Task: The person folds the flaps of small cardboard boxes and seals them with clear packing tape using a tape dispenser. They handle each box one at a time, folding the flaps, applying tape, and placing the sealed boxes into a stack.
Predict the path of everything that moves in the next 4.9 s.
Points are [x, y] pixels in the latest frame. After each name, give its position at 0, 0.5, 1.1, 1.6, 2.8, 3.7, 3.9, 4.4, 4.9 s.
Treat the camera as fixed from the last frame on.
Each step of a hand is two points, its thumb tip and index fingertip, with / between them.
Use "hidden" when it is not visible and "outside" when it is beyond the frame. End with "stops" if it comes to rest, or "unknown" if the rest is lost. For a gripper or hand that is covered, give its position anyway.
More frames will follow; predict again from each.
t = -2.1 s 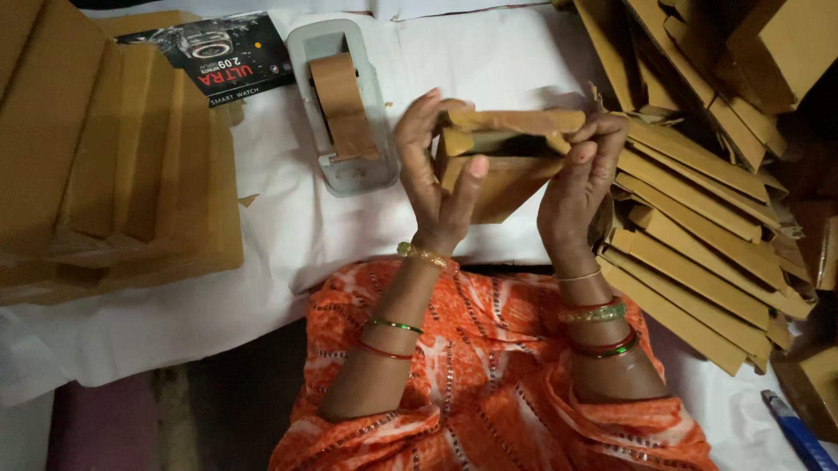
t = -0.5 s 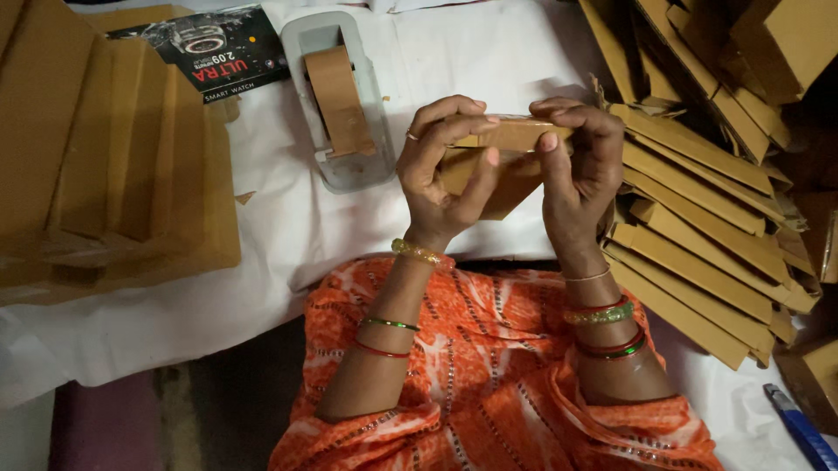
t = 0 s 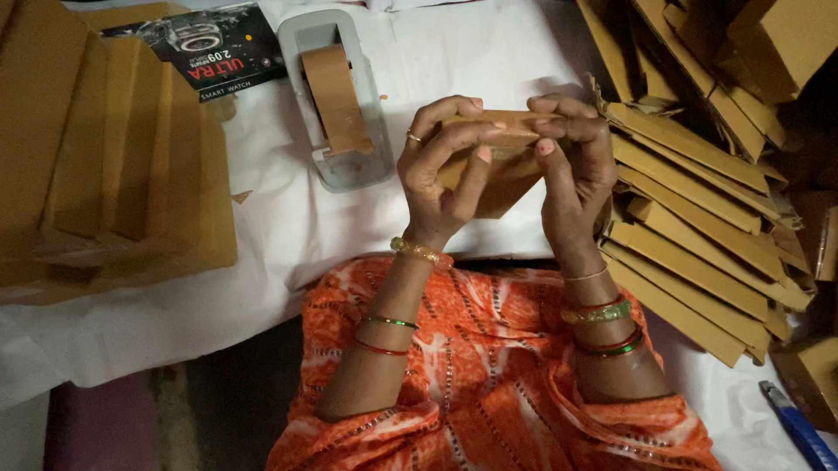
small brown cardboard box: [500, 160] [506, 158] [509, 154] [514, 150] stops
left hand: [485, 144]/[496, 124] [499, 160]/[493, 129] [504, 151]/[496, 132] [503, 150]/[493, 125] [450, 123]/[447, 106] [509, 134]/[492, 128] [498, 127]/[493, 117] [487, 121]/[497, 96] [517, 157]/[500, 120]
right hand: [542, 138]/[546, 135] [510, 167]/[538, 131] [514, 162]/[547, 122] [506, 212]/[504, 188] [571, 121]/[564, 99] [546, 157]/[555, 121] [536, 142]/[550, 121] [553, 133]/[549, 126] [534, 157]/[554, 106]

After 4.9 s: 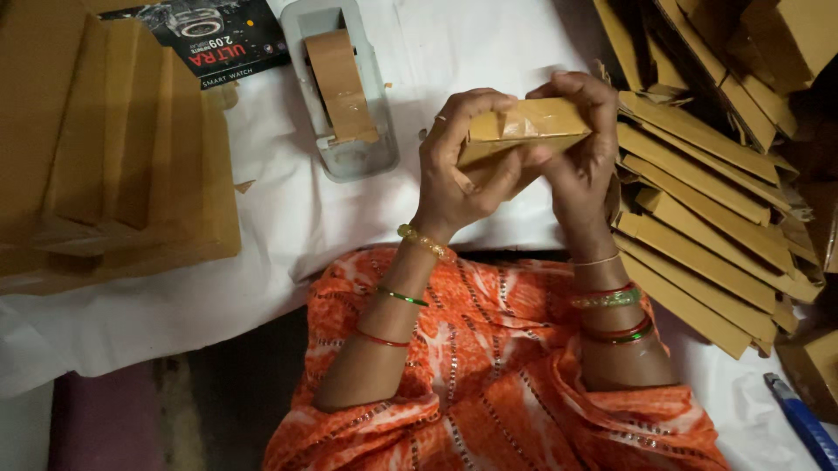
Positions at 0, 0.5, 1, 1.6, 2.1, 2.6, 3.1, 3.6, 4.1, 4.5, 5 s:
small brown cardboard box: [521, 140] [521, 140] [519, 142] [523, 141] [519, 140] [507, 131] [537, 176] [492, 181] [492, 181] [492, 181] [503, 177]
strip of brown packing tape: hidden hidden hidden hidden hidden hidden hidden hidden [354, 113] [357, 149] [380, 158]
left hand: [523, 144]/[506, 105] [502, 161]/[507, 155] [512, 135]/[475, 135] [510, 140]/[507, 110] [516, 144]/[503, 117] [498, 123]/[473, 112] [462, 140]/[445, 133] [421, 150]/[418, 144] [429, 142]/[428, 136] [430, 143]/[428, 136] [439, 138]/[436, 129]
right hand: [540, 144]/[561, 91] [553, 126]/[546, 126] [515, 140]/[540, 123] [509, 138]/[546, 121] [546, 129]/[545, 124] [630, 116]/[630, 52] [490, 144]/[484, 131] [343, 98]/[372, 131] [368, 100]/[363, 110] [365, 147]/[380, 162] [373, 153]/[387, 161]

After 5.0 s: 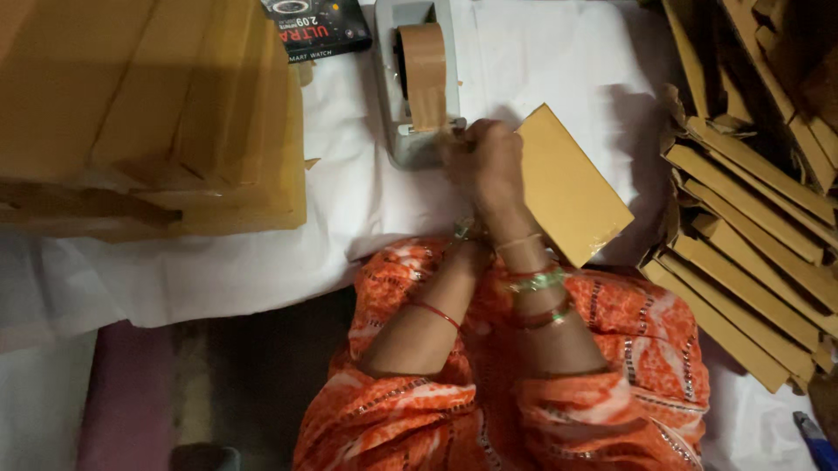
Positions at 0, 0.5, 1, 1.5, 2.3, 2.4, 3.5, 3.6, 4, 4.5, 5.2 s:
small brown cardboard box: [563, 186] [572, 150] [583, 158] [586, 169] [581, 196] [580, 195] [580, 184] [600, 155] [592, 129] [580, 140] [577, 140]
strip of brown packing tape: [452, 150] [619, 136] [600, 111] [608, 115] [593, 133] [594, 133] hidden hidden hidden hidden hidden
left hand: [503, 141]/[500, 133] [552, 129]/[545, 103] [568, 140]/[561, 106] [572, 149]/[557, 113] [568, 141]/[562, 126] [565, 140]/[558, 126] [573, 154]/[544, 105] [575, 161]/[551, 109] [534, 128]/[501, 102] [513, 127]/[488, 107] [512, 127]/[488, 106]
right hand: [446, 145]/[457, 155] [621, 130]/[621, 127] [592, 125]/[605, 113] [599, 144]/[660, 114] [631, 120]/[627, 125] [639, 117]/[632, 124] [624, 109]/[622, 116] [681, 90]/[676, 104] [694, 108]/[686, 115] [671, 129]/[671, 105] [669, 133]/[675, 108]

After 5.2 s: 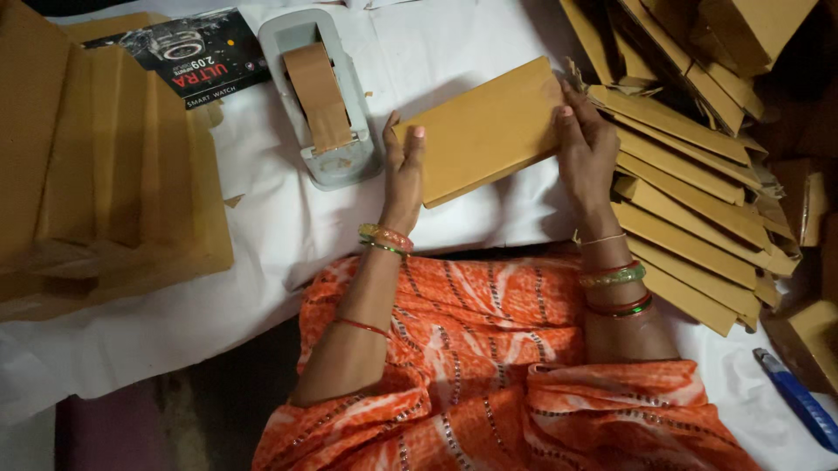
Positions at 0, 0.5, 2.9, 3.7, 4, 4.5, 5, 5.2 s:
flattened brown cardboard box: [670, 123] [670, 123] [670, 123] [670, 123] [668, 125] [710, 154] [508, 154] [490, 156]
left hand: [419, 129]/[397, 112] [418, 127]/[397, 112] [434, 128]/[421, 112] [427, 176]/[429, 160] [421, 186]/[423, 171] [435, 189]/[432, 169] [406, 173]/[426, 148] [457, 202]/[457, 174]
right hand: [564, 108]/[567, 83] [563, 114]/[565, 84] outside [665, 137]/[685, 114] [669, 140]/[680, 126] [725, 135]/[753, 131] [560, 139]/[561, 140] [527, 154]/[530, 132]

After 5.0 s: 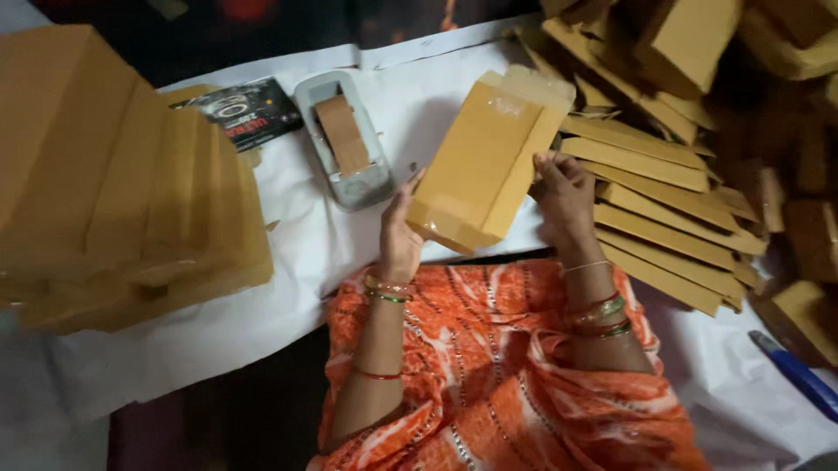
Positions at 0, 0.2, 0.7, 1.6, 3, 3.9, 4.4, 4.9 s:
flattened brown cardboard box: [487, 160] [474, 169] [457, 178] [430, 188] [428, 217] [461, 166] [466, 168] [482, 147]
left hand: [407, 191]/[423, 172] [452, 215]/[451, 192] [475, 222]/[473, 201] [441, 187]/[425, 160] [413, 166]/[404, 151] [469, 199]/[436, 167] [493, 237]/[438, 162] [474, 239]/[428, 175]
right hand: [534, 157]/[535, 158] [509, 174]/[510, 156] [442, 201]/[482, 154] [441, 219]/[451, 163] [446, 258]/[446, 168] [459, 204]/[490, 131] [459, 185]/[492, 138] [476, 152]/[477, 133]

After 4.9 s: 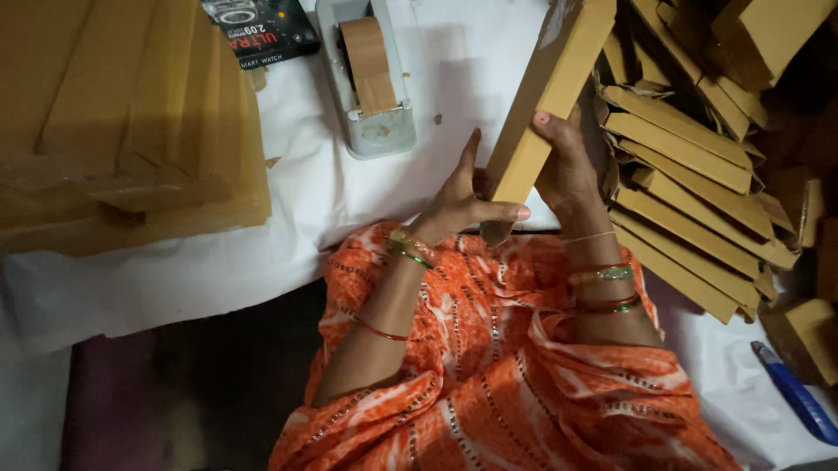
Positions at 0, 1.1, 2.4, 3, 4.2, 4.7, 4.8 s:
flattened brown cardboard box: [547, 111] [573, 140] [489, 128] [491, 141] [514, 133] [513, 140] [503, 140]
left hand: [518, 214]/[471, 135] [504, 236]/[485, 138] [469, 154]/[453, 111] [494, 161]/[470, 126] [520, 191]/[499, 136] [516, 195]/[514, 177] [512, 187]/[504, 156]
right hand: [540, 116]/[537, 95] [636, 95]/[609, 76] [516, 136]/[519, 122] [494, 137]/[467, 139] [510, 130]/[526, 112] [516, 131]/[541, 110] [506, 138]/[532, 113]

